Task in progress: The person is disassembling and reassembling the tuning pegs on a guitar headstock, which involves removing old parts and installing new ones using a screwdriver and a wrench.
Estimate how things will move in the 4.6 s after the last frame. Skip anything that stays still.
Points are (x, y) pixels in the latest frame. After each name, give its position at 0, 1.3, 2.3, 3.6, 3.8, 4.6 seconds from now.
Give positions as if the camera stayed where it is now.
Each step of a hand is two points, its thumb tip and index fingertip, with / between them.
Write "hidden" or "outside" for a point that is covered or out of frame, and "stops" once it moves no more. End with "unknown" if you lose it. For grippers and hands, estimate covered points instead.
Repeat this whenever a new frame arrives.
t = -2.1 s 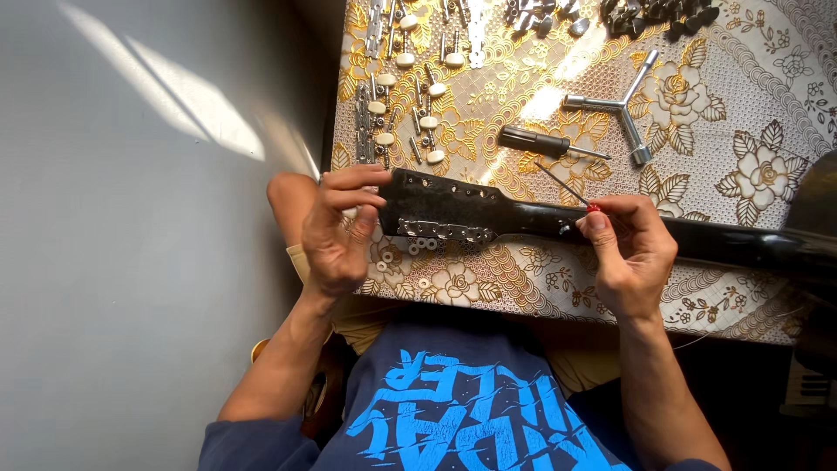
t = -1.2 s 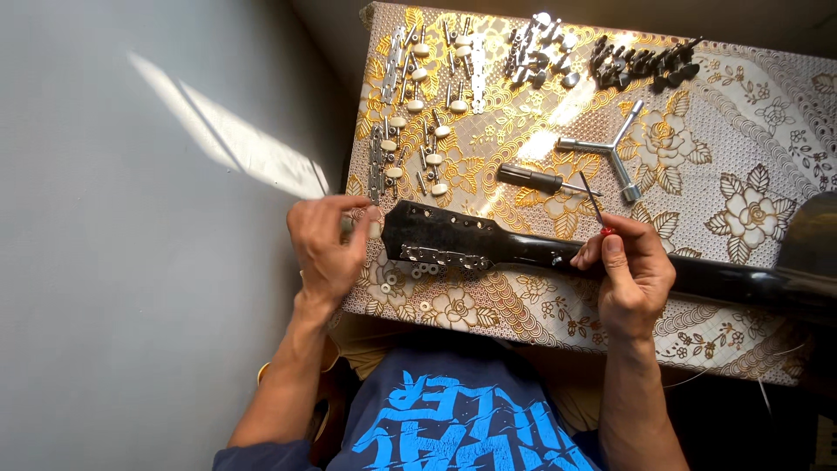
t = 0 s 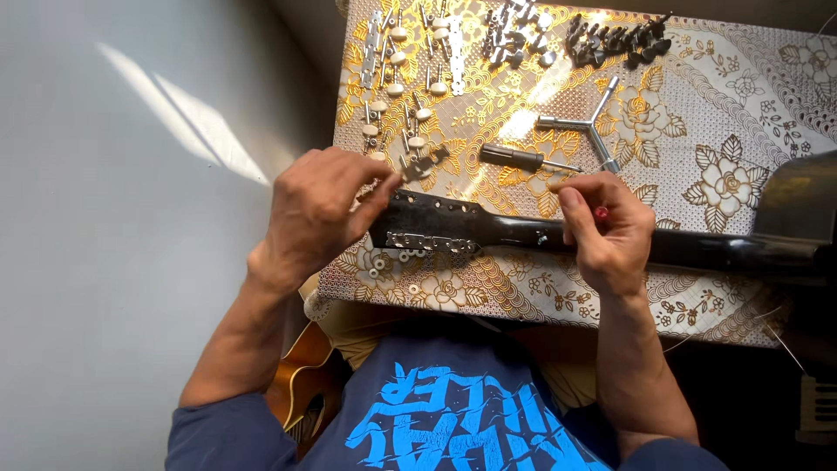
small red-handled screwdriver: (600, 212) (531, 168) (527, 159) (529, 199) (479, 215) (471, 219)
metal tuner mounting plate: (418, 166) (451, 183) (469, 184) (416, 188) (428, 199) (414, 204)
left hand: (392, 169)/(385, 173) (440, 165)/(440, 165) (458, 177)/(465, 184) (393, 176)/(393, 171) (419, 190)/(419, 185) (387, 203)/(394, 190)
right hand: (563, 191)/(555, 187) (481, 188)/(480, 178) (486, 194)/(489, 182) (478, 185)/(474, 154) (456, 210)/(447, 194) (458, 218)/(450, 205)

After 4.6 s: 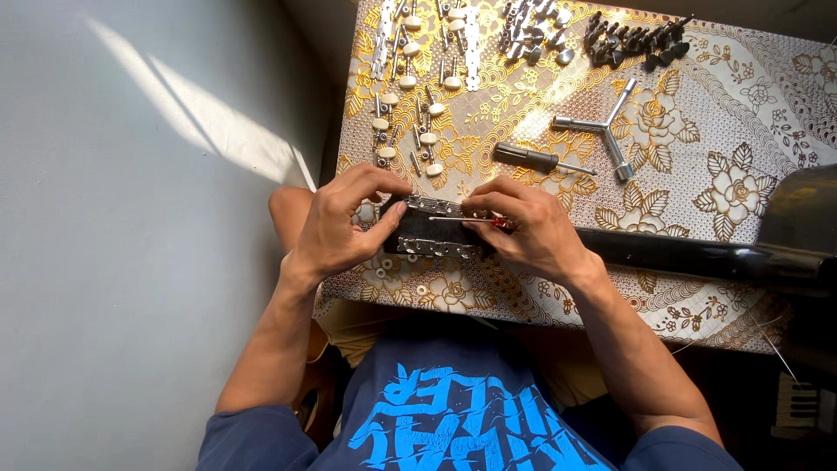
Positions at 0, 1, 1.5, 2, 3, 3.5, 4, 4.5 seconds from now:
small red-handled screwdriver: (487, 221) (516, 176) (541, 339) (513, 312) hidden hidden hidden hidden
left hand: (402, 203)/(411, 190) (384, 203)/(387, 190) (493, 309)/(501, 299) (458, 302)/(460, 293) (452, 312)/(457, 311) (453, 308)/(455, 311) (420, 217)/(418, 178) (416, 216)/(421, 196)
right hand: (473, 220)/(466, 207) (517, 183)/(517, 181) (510, 310)/(497, 298) (533, 311)/(498, 296) (509, 320)/(467, 313) (503, 319)/(454, 308) (533, 272)/(488, 254) (513, 238)/(464, 218)

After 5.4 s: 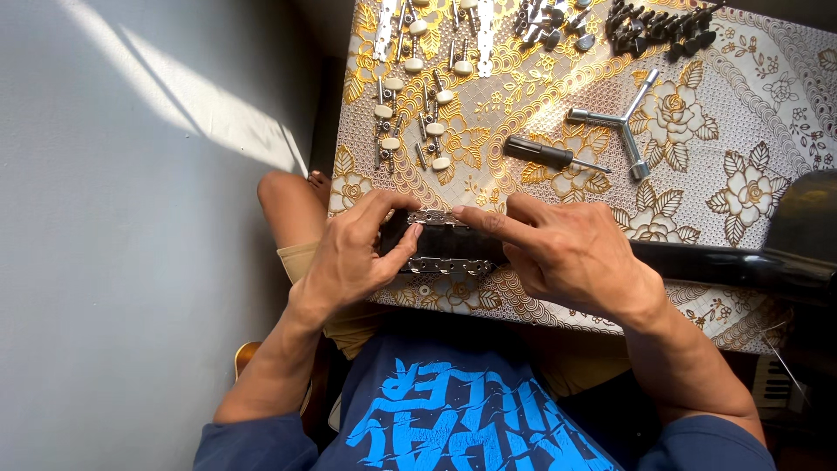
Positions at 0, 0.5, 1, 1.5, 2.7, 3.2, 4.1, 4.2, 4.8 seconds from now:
metal tuner mounting plate: (442, 217) (459, 193) (468, 188) (478, 187) (478, 200) (489, 195) (464, 205) (458, 207) (444, 208)
left hand: (417, 226)/(420, 205) (433, 200)/(439, 175) (475, 175)/(481, 162) (466, 185)/(459, 177) (440, 216)/(433, 192) (491, 180)/(492, 159) (441, 215)/(437, 199) (438, 219)/(434, 204) (433, 215)/(429, 201)
right hand: (515, 237)/(457, 217) (546, 221)/(484, 198) (591, 229)/(546, 198) (618, 234)/(581, 201) (580, 227)/(535, 198) (590, 231)/(548, 199) (560, 227)/(512, 201) (536, 233)/(488, 202) (505, 227)/(451, 199)

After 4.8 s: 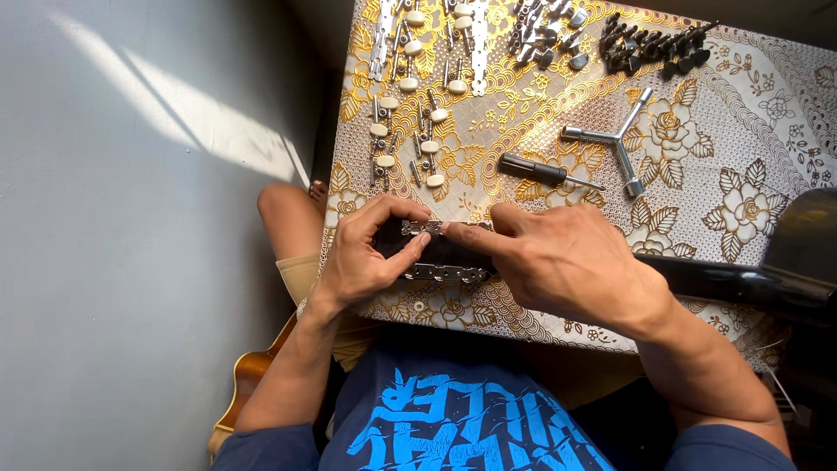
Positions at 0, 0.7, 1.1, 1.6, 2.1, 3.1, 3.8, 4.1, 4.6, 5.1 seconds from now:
small red-handled screwdriver: hidden hidden hidden hidden hidden (424, 233) (425, 231) (425, 234) (512, 185) (584, 187)
metal tuner mounting plate: (438, 229) (412, 225) (413, 222) (422, 223) (433, 224) (443, 224) (442, 221) (437, 222) (449, 224) (448, 221)
left hand: (427, 236)/(423, 222) (419, 237)/(418, 219) (418, 238)/(417, 220) (423, 237)/(413, 231) (413, 233)/(412, 228) (417, 240)/(410, 226) (417, 241)/(399, 228) (418, 242)/(401, 228) (422, 241)/(410, 217) (421, 233)/(423, 210)
right hand: (498, 248)/(444, 220) (439, 227)/(417, 218) (432, 228)/(412, 221) (436, 234)/(443, 230) (465, 246)/(437, 221) (438, 233)/(438, 234) (433, 236)/(428, 232) (425, 249)/(455, 238) (495, 197)/(528, 191) (539, 176)/(533, 176)

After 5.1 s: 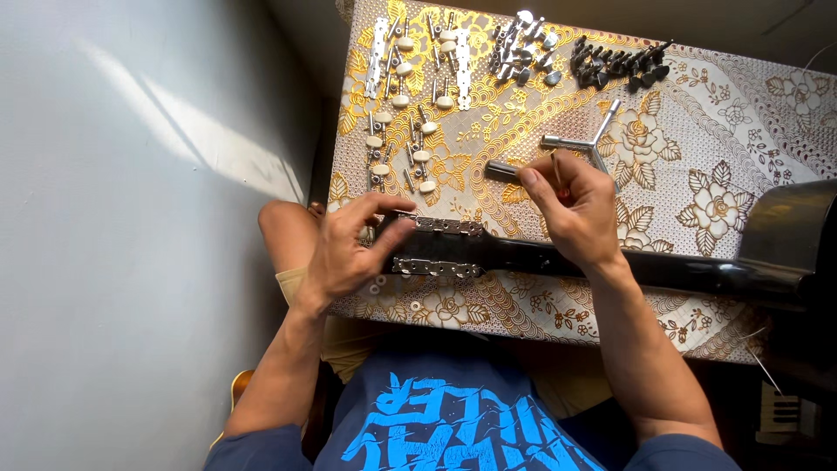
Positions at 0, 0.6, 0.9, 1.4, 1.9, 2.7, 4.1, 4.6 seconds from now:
small red-handled screwdriver: (561, 183) (581, 202) (581, 203) (588, 192) (581, 247) (551, 278) hidden hidden
left hand: (415, 228)/(416, 208) (357, 154)/(358, 144) (367, 159)/(368, 148) (370, 153)/(361, 154) (440, 240)/(451, 228) (467, 272)/(469, 246) (483, 301)/(496, 273) (470, 235)/(468, 212)
right hand: (520, 175)/(516, 176) (551, 184)/(543, 184) (550, 185)/(543, 186) (583, 199)/(583, 189) (584, 255)/(602, 246) (564, 282)/(563, 285) (536, 308)/(486, 299) (571, 277)/(531, 269)

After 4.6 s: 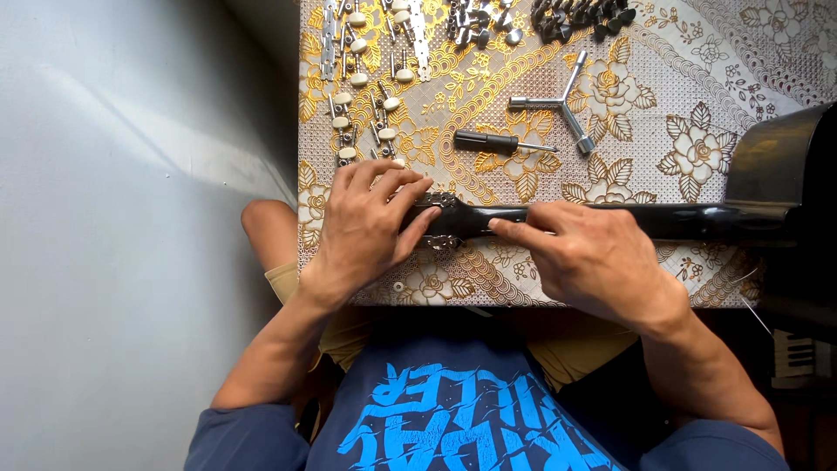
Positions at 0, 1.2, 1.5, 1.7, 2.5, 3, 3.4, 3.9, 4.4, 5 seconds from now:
small red-handled screwdriver: hidden hidden hidden hidden hidden (460, 201) (492, 183) (520, 172) (507, 208) (477, 220)
metal tuner mounting plate: (432, 199) (432, 199) (432, 199) (432, 199) (432, 199) (432, 199) (432, 199) (432, 199) (432, 199) (410, 190)
black acoustic guitar: (667, 221) (667, 221) (667, 221) (667, 221) (667, 221) (667, 221) (663, 217) (649, 207) stops
left hand: (434, 207)/(429, 183) (424, 201)/(424, 200) (421, 200)/(421, 201) (421, 196)/(421, 196) (443, 211)/(420, 213) (440, 211)/(441, 185) (362, 169)/(374, 155) (360, 189)/(362, 163) (371, 204)/(383, 190) (373, 204)/(375, 185)
right hand: (537, 236)/(497, 233) (478, 201)/(470, 211) (467, 202)/(471, 212) (451, 191)/(461, 203) (451, 196)/(434, 173) (501, 191)/(482, 200) (464, 168)/(513, 183) (536, 167)/(524, 165) (479, 205)/(480, 179) (450, 207)/(447, 190)

